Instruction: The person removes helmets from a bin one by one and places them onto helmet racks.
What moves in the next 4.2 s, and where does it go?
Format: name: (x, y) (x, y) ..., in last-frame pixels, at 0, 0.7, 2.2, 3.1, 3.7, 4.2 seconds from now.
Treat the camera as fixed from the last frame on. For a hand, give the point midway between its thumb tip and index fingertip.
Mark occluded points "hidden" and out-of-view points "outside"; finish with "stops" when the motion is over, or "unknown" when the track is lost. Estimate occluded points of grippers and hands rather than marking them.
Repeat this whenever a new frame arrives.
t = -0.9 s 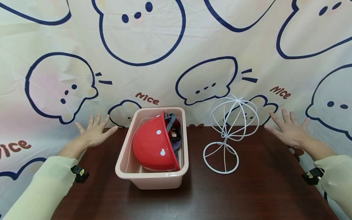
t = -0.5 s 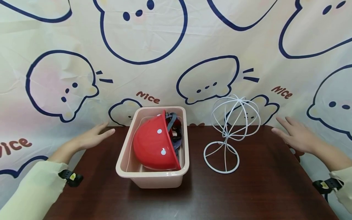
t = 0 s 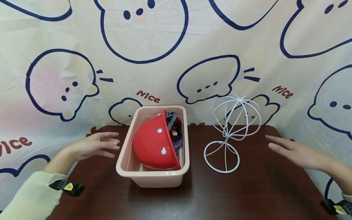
red hard hat: (155, 142) (155, 142) (155, 141) (157, 140) (159, 129) (162, 121)
left hand: (115, 139) (123, 143) stops
right hand: (264, 141) (229, 148) (162, 142) (164, 136) (173, 119) (180, 112)

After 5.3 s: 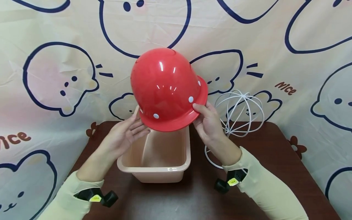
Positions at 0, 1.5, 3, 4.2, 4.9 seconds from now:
red hard hat: (168, 89) (172, 82) (242, 86) (239, 110) (238, 110)
left hand: (138, 113) (145, 106) (213, 108) (214, 127) (212, 128)
right hand: (191, 98) (193, 107) (261, 115) (255, 134) (255, 134)

